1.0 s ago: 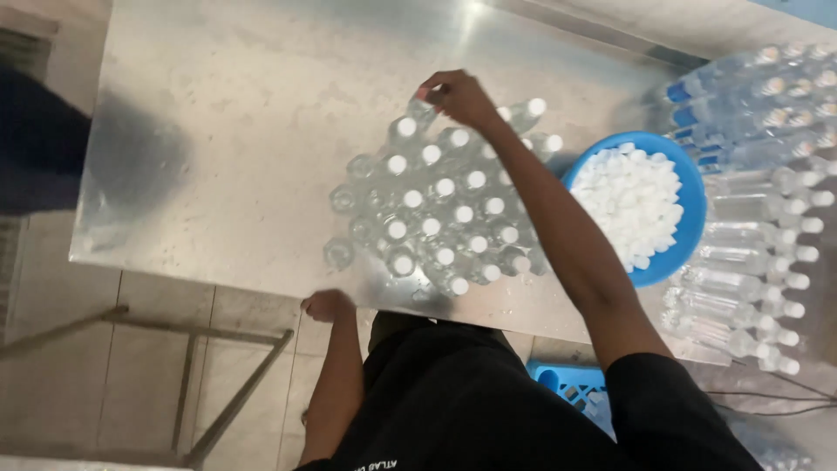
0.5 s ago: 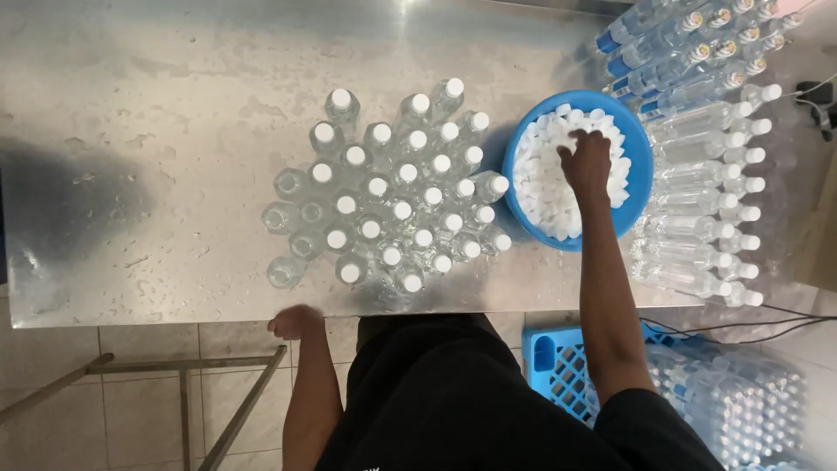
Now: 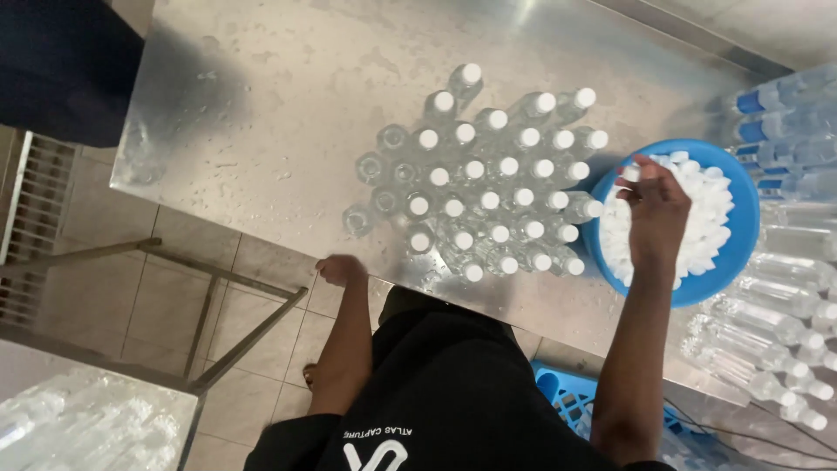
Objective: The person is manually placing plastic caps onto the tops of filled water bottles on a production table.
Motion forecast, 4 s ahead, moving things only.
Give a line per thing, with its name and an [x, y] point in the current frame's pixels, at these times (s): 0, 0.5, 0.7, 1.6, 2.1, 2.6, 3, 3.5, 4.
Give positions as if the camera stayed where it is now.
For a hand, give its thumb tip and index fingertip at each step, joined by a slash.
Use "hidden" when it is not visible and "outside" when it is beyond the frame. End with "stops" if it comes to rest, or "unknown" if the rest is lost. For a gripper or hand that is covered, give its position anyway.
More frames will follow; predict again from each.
white plastic bottle cap: [632, 173] [406, 155] [410, 164] [410, 167] stops
white plastic bottle cap: hidden hidden hidden hidden hidden [651, 156] [398, 67] [399, 66] hidden
left hand: [326, 261]/[321, 267] [330, 256]/[320, 262] [330, 255]/[323, 261] [323, 261]/[328, 264] [320, 265]/[331, 267] [330, 262]/[317, 266] [330, 256]/[316, 260] [321, 255]/[326, 254] [310, 256]/[329, 256]
right hand: [639, 169]/[632, 157] [388, 167]/[385, 144] [391, 176]/[390, 154] [406, 172]/[407, 150] [618, 212]/[633, 195] [657, 154]/[639, 148] [393, 56]/[399, 56] [396, 61]/[396, 59] [405, 52]/[418, 30]

